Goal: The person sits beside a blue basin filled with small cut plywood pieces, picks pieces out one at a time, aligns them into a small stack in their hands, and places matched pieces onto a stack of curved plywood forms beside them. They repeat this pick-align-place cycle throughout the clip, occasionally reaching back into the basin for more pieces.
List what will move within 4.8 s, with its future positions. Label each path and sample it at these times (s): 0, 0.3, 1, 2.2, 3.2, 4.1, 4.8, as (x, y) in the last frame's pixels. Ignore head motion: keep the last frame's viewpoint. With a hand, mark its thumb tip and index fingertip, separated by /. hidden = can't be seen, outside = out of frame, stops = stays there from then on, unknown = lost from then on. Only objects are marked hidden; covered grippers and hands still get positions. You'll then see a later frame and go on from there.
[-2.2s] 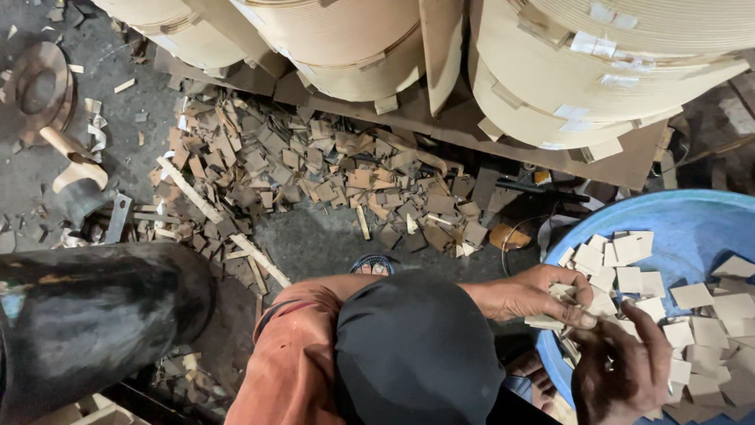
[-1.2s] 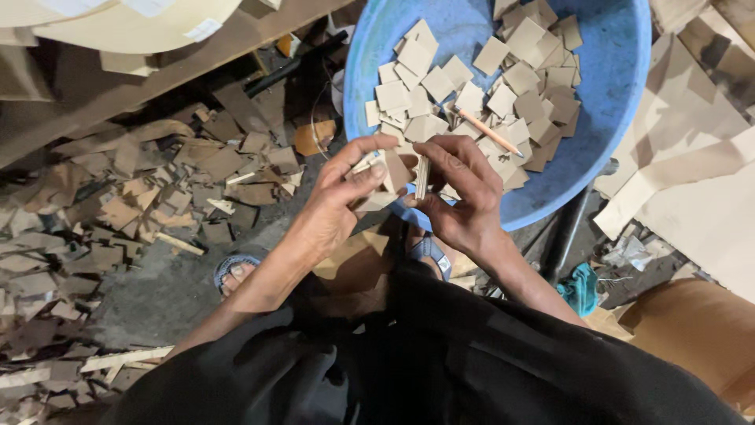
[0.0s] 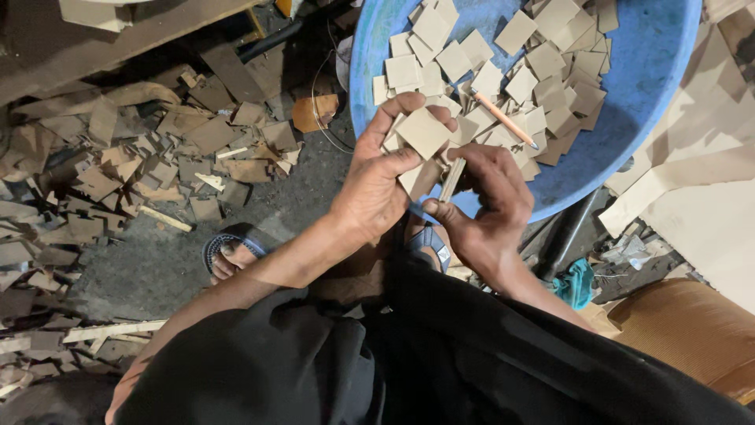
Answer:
stack of small beige squares: (427, 151) (422, 156) (458, 154) (453, 174) (458, 184) (436, 188) (442, 168)
left hand: (424, 150)/(419, 103) (434, 149)/(422, 124) (449, 157)/(451, 157) (458, 186)/(453, 175) (462, 194)/(450, 182) (413, 126)/(457, 134) (436, 160)/(459, 144)
right hand: (413, 201)/(444, 152) (402, 202)/(427, 161) (446, 168)/(483, 130) (445, 189)/(473, 148) (452, 205)/(474, 154) (443, 210)/(460, 171) (427, 186)/(454, 149)

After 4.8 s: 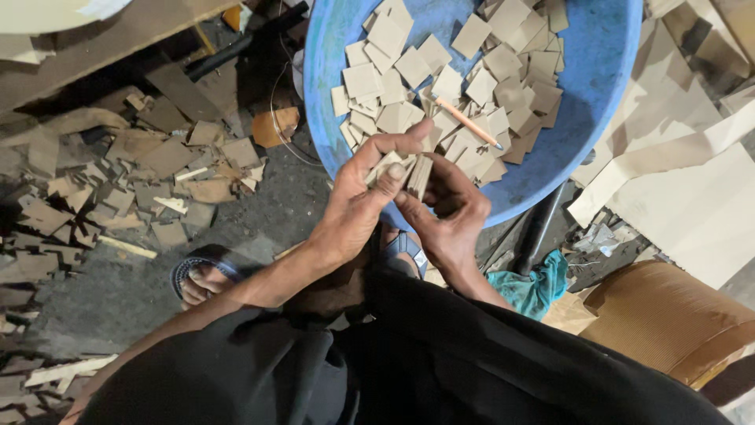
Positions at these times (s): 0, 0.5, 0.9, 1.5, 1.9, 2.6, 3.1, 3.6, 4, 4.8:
stack of small beige squares: (407, 175) (383, 169) (379, 188) (335, 196) (292, 163) hidden hidden hidden hidden hidden
left hand: (397, 168)/(420, 150) (352, 153)/(366, 147) (366, 189)/(357, 186) (341, 196)/(326, 179) (291, 153)/(268, 129) unknown
right hand: (395, 193)/(419, 153) (379, 194)/(393, 148) (374, 199)/(383, 157) (356, 217)/(341, 176) (299, 212)/(304, 128) unknown

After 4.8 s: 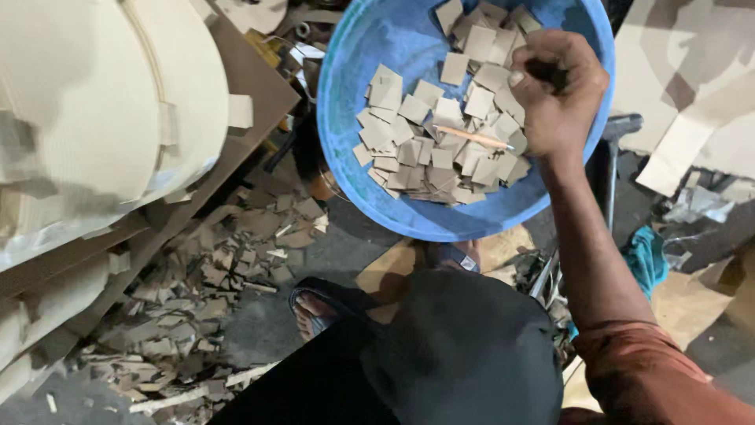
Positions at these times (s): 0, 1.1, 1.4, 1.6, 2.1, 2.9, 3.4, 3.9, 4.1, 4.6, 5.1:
stack of small beige squares: hidden (400, 148) (373, 152) (302, 214) (281, 243) (286, 259) (278, 259) (272, 267) (276, 263) (285, 264) (287, 265)
right hand: (513, 73)/(523, 48) (408, 149)/(389, 138) (371, 167)/(362, 136) (326, 222)/(300, 197) (294, 242)/(272, 215) (310, 239)/(288, 236) (297, 243)/(289, 231) (305, 275)/(284, 260) (295, 261)/(275, 253) (297, 254)/(262, 272) (306, 262)/(260, 261)

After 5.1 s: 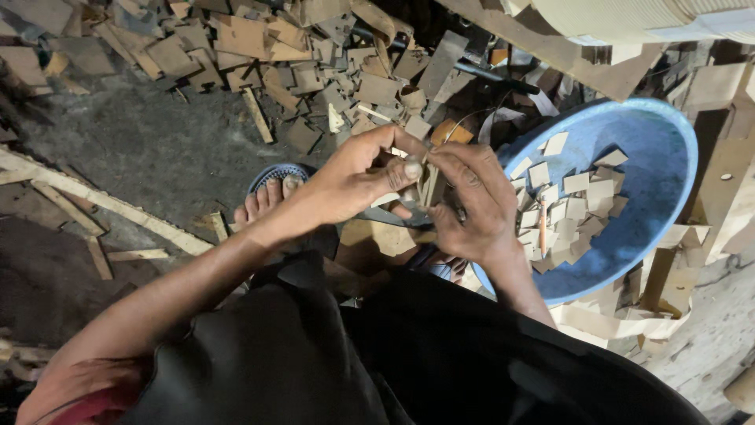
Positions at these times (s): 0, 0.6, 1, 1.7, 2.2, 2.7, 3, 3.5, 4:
stack of small beige squares: (422, 183) (428, 182) (431, 182) (426, 171) (365, 152) (377, 170) (380, 175) (361, 177) (375, 141)
left hand: (415, 173)/(426, 157) (428, 193)/(413, 175) (425, 191)/(411, 179) (393, 161)/(427, 135) (366, 134)/(379, 94) (372, 153)/(368, 134) (380, 168)/(372, 159) (372, 173)/(378, 157) (371, 138)/(342, 121)
right hand: (435, 200)/(433, 157) (407, 189)/(435, 153) (408, 201)/(434, 159) (421, 193)/(448, 146) (385, 203)/(413, 147) (404, 205)/(430, 163) (404, 209)/(420, 150) (370, 223)/(388, 159) (385, 193)/(376, 121)

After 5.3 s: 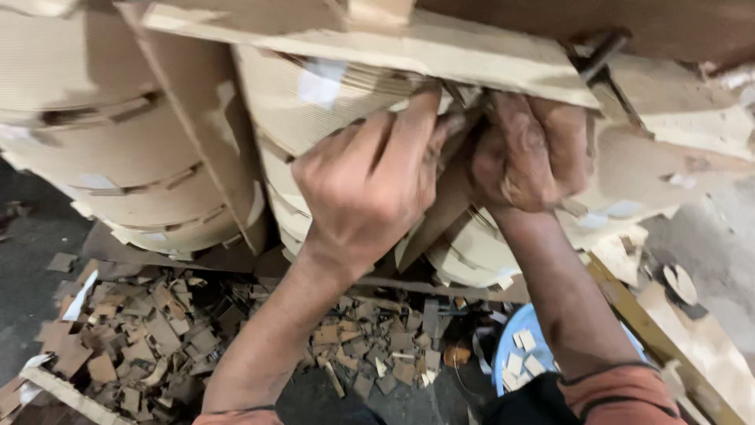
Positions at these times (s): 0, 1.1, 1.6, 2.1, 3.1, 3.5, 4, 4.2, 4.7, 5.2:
stack of small beige squares: hidden hidden hidden hidden (591, 382) (489, 382) (490, 377) (496, 380) (491, 388) (482, 391)
left hand: (438, 109)/(429, 71) (452, 114)/(434, 114) unknown
right hand: (507, 89)/(507, 76) (484, 98)/(482, 98) unknown

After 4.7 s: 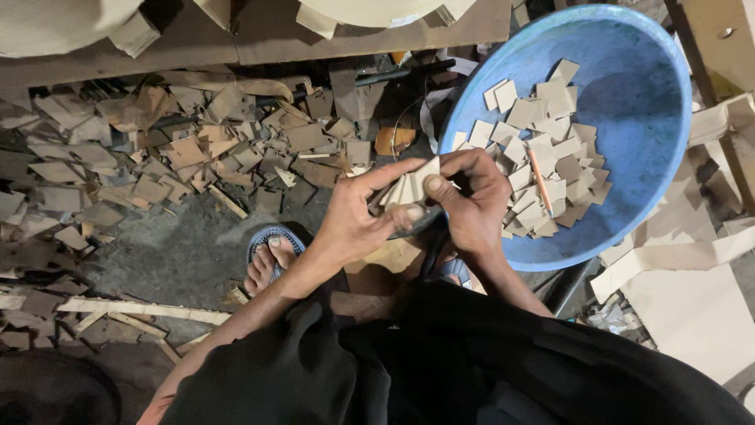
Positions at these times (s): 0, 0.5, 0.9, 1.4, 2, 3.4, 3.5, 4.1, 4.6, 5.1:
stack of small beige squares: (413, 187) (401, 190) (406, 196) (392, 197) (400, 196) (382, 206) (389, 206) (422, 211) (406, 211) (349, 247)
left hand: (419, 207)/(418, 165) (411, 202)/(408, 165) (403, 197)/(407, 172) (398, 207)/(384, 196) (399, 212)/(385, 203) (364, 176)/(388, 155) (372, 178)/(385, 171) (420, 225)/(401, 212) (407, 224)/(384, 213) (328, 260)/(317, 236)
right hand: (429, 179)/(446, 175) (424, 185)/(425, 174) (423, 188)/(437, 176) (386, 212)/(407, 189) (388, 211)/(406, 175) (391, 227)/(389, 185) (393, 224)/(394, 184) (420, 228)/(437, 185) (405, 231)/(416, 191) (373, 239)/(349, 217)

